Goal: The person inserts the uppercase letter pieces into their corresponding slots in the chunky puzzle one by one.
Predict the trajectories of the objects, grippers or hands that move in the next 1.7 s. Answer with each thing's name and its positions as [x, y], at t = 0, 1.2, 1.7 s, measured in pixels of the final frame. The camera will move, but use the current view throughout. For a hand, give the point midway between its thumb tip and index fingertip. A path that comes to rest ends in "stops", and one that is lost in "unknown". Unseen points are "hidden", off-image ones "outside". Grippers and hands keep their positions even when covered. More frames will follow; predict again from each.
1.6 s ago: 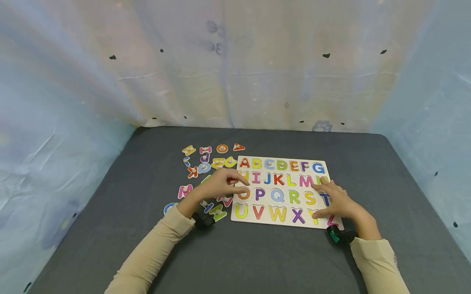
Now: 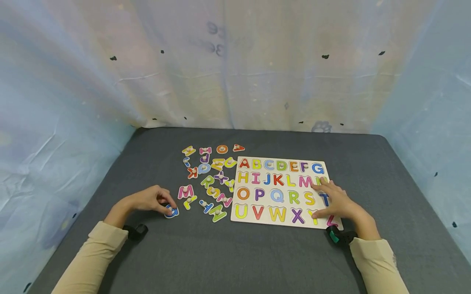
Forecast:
blue letter G piece: [171, 212] [188, 189] [211, 179]
left hand: [170, 213] [183, 191] [207, 181]

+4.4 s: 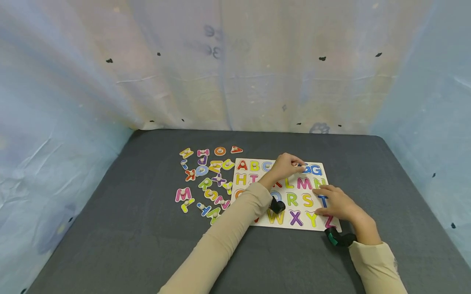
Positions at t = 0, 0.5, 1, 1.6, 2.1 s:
blue letter G piece: [306, 169] [315, 171] stops

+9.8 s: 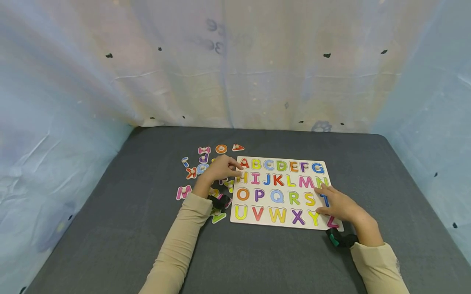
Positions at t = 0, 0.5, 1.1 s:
left hand: [239, 173] [216, 156] [201, 148]

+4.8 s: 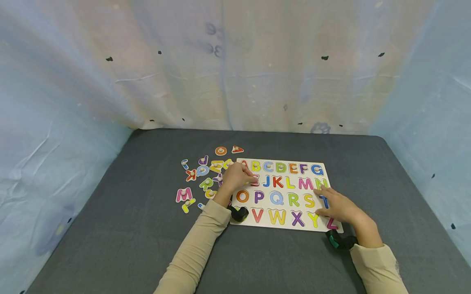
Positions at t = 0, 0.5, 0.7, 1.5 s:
left hand: [253, 179] [252, 180] [247, 175] [213, 167]

